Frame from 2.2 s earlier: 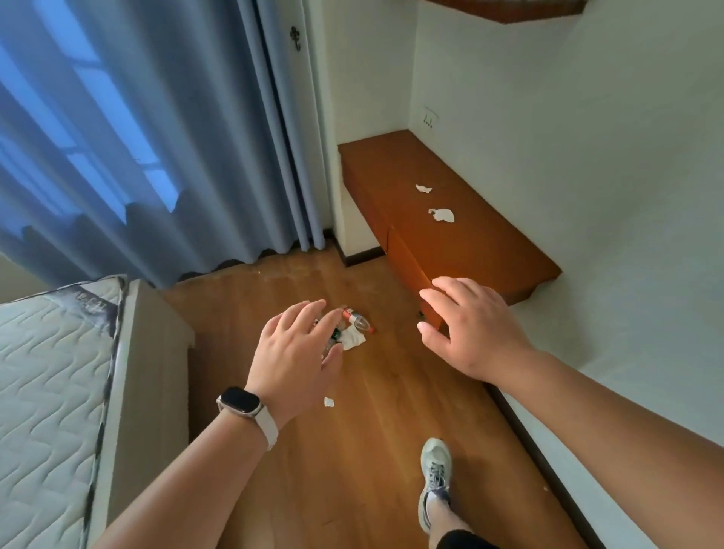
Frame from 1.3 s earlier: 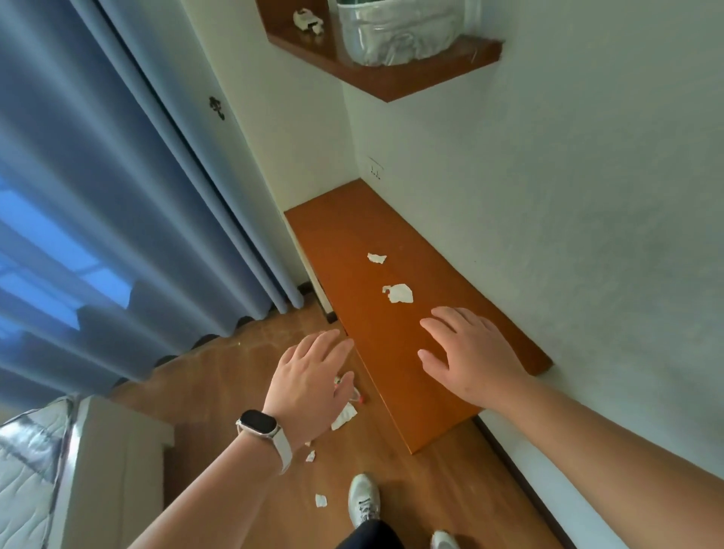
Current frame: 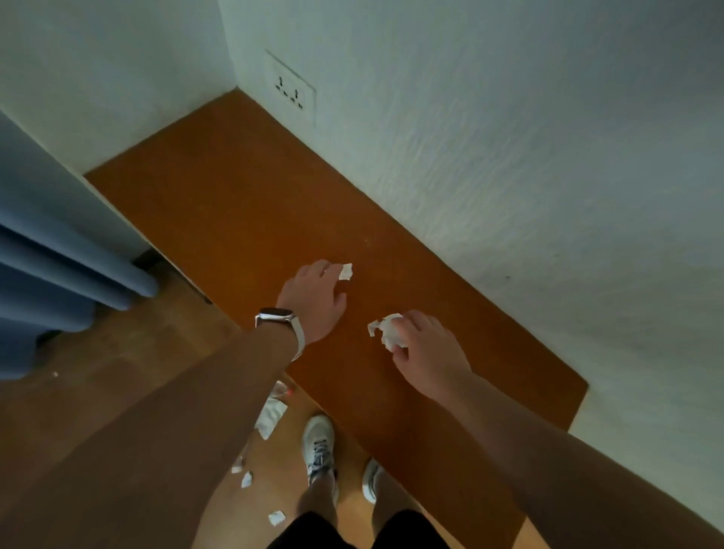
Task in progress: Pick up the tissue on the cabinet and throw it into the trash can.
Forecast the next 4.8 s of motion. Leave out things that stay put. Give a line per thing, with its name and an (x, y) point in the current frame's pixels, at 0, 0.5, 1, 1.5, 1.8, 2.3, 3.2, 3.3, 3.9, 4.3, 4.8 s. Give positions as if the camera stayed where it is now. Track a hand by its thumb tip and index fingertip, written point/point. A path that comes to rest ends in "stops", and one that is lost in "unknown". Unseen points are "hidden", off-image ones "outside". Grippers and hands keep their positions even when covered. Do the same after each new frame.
small white tissue scrap: (345, 272) (344, 288) (398, 331) outside outside outside outside outside hidden hidden hidden
torn white tissue piece: (388, 329) (384, 342) (445, 365) outside outside outside hidden hidden hidden hidden hidden
left hand: (344, 290)/(339, 262) (338, 284)/(338, 283) (395, 326)/(402, 321) outside outside outside outside outside unknown
right hand: (392, 343)/(390, 319) (394, 342)/(391, 338) (456, 368)/(455, 367) outside outside outside unknown

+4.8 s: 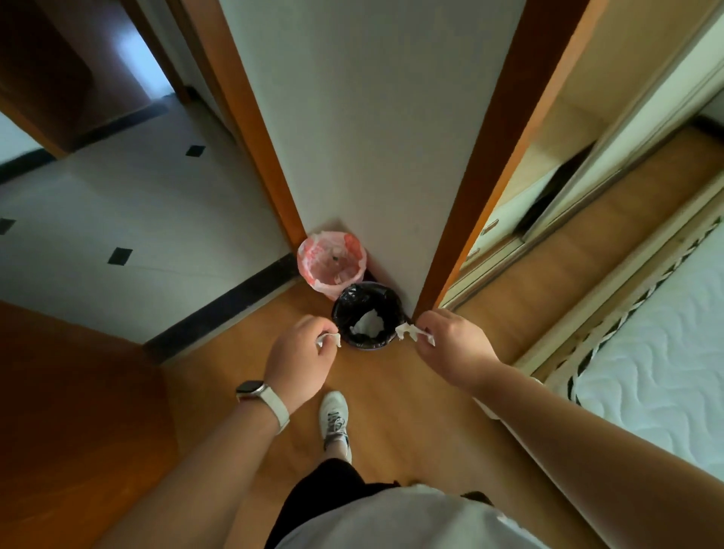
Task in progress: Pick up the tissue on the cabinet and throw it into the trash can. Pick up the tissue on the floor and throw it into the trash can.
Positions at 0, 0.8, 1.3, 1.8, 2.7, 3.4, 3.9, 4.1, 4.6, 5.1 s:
small white tissue scrap: (330, 338) (340, 296) (353, 317) hidden hidden hidden hidden hidden hidden hidden
torn white tissue piece: (411, 332) (370, 297) (376, 324) hidden hidden hidden hidden hidden hidden hidden
left hand: (331, 335)/(337, 334) (337, 294)/(339, 294) (351, 316)/(350, 318) (347, 300)/(347, 292) (350, 228)/(361, 206) (623, 404)/(661, 374) outside outside unknown
right hand: (418, 336)/(417, 332) (375, 296)/(373, 295) (378, 324)/(379, 324) (376, 300)/(380, 297) (392, 241)/(412, 227) outside outside unknown

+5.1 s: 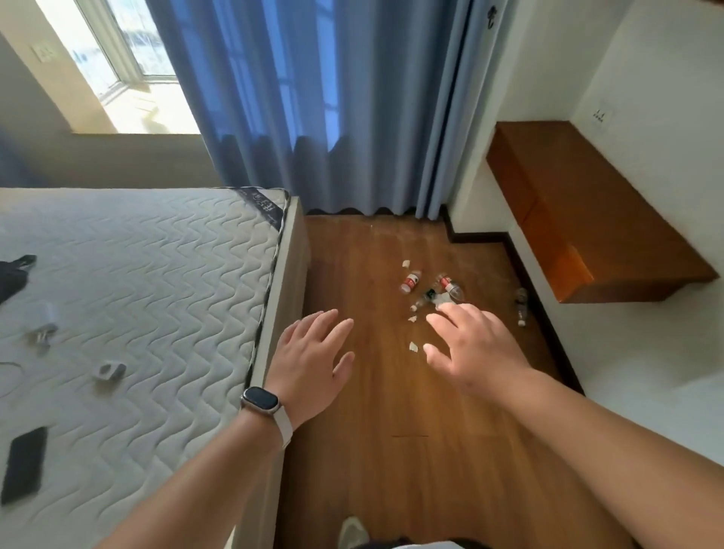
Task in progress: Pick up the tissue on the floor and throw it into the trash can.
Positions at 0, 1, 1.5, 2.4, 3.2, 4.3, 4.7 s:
small crumpled white tissue: (412, 319) (412, 319) (412, 319) (412, 319) (412, 319) (418, 302) (416, 268)
large white tissue sheet: (442, 299) (442, 299) (442, 299) (442, 299) (442, 299) (442, 292) (444, 258)
left hand: (348, 355)/(345, 324) (440, 254)/(437, 239) (438, 255)/(439, 241) (416, 272)/(418, 265) (414, 316)/(416, 312) (419, 301)/(419, 300) (417, 267)/(417, 266)
right hand: (428, 345)/(434, 321) (504, 252)/(504, 244) (499, 246)/(498, 242) (454, 256)/(456, 256) (441, 302)/(441, 296) (443, 290)/(443, 289) (447, 255)/(445, 254)

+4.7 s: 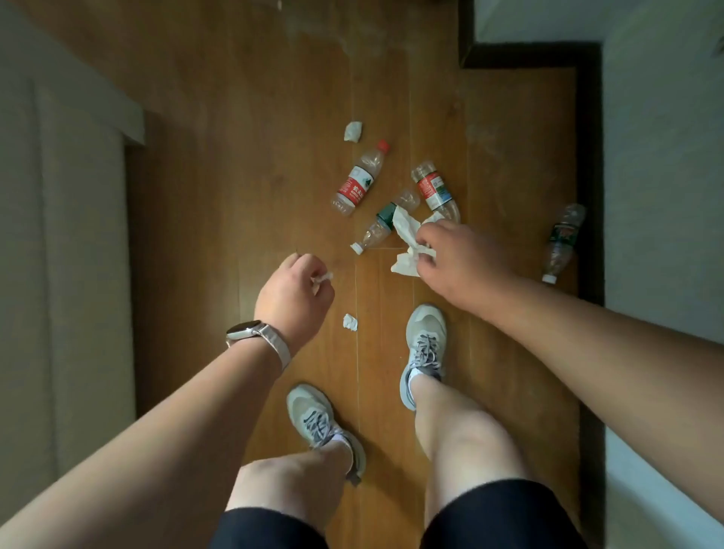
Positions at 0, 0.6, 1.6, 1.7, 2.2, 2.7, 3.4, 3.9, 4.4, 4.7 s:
small crumpled white tissue: (321, 280) outside hidden hidden hidden hidden hidden hidden hidden hidden

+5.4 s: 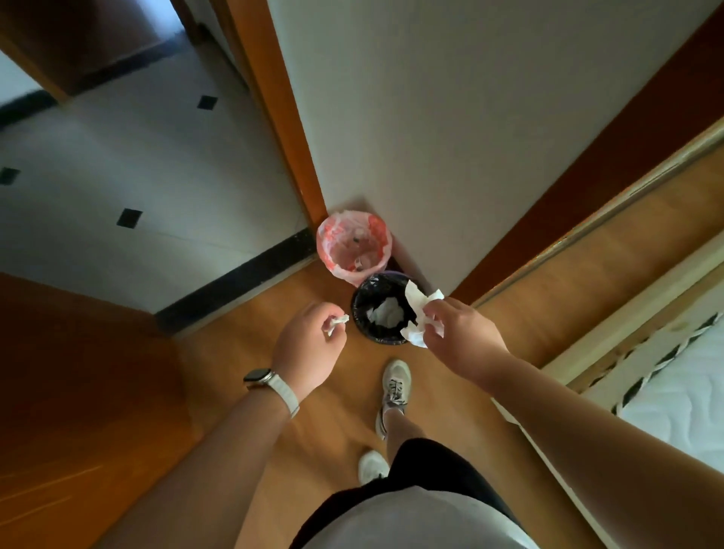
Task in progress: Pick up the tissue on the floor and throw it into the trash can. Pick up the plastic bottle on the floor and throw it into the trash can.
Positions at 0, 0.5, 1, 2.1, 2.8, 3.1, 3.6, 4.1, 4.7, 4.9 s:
small crumpled white tissue: (337, 321) (347, 274) (364, 295) hidden hidden hidden hidden hidden hidden hidden
large white tissue sheet: (420, 314) (396, 283) (389, 300) hidden hidden hidden hidden hidden hidden hidden
left hand: (341, 327)/(343, 316) (349, 276)/(351, 271) (363, 295)/(365, 295) (356, 247)/(364, 233) (407, 259)/(428, 240) (486, 329)/(517, 309) outside outside unknown
right hand: (429, 327)/(424, 315) (404, 299)/(399, 291) (393, 305)/(392, 300) (395, 264)/(405, 260) (461, 299)/(491, 294) (546, 424)/(594, 412) outside unknown

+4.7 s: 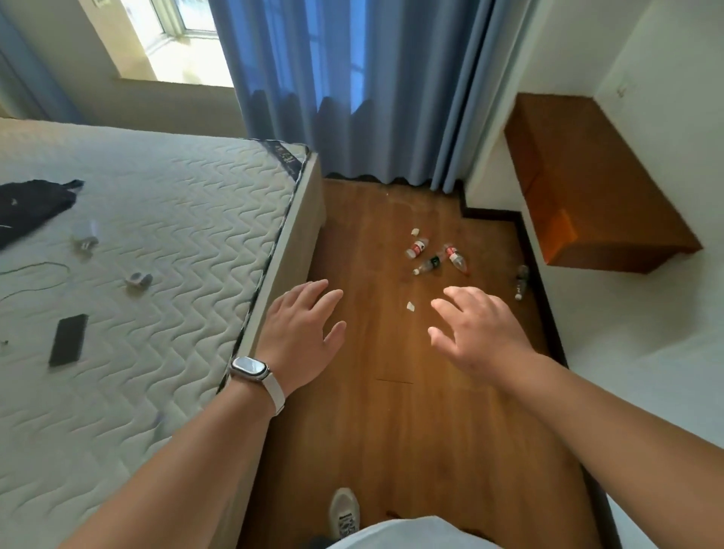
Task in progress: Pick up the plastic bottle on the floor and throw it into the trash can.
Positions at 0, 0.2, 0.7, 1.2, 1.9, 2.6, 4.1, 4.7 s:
green-label plastic bottle: (430, 264) (430, 264) (430, 264) (430, 264) (430, 264) (430, 264) (433, 254) (436, 207)
red-label plastic bottle: (456, 258) (456, 258) (456, 258) (456, 258) (456, 258) (456, 258) (453, 253) (465, 205)
left hand: (340, 324)/(335, 295) (344, 283)/(344, 259) (396, 228)/(397, 209) (444, 170)/(443, 158) (435, 145)/(438, 137) (446, 178)/(449, 173) (437, 254)/(431, 248) (443, 204)/(435, 198)
right hand: (431, 328)/(434, 302) (430, 295)/(439, 277) (472, 230)/(479, 221) (494, 179)/(496, 175) (478, 151)/(483, 152) (471, 185)/(475, 188) (452, 257)/(460, 255) (462, 206)/(468, 211)

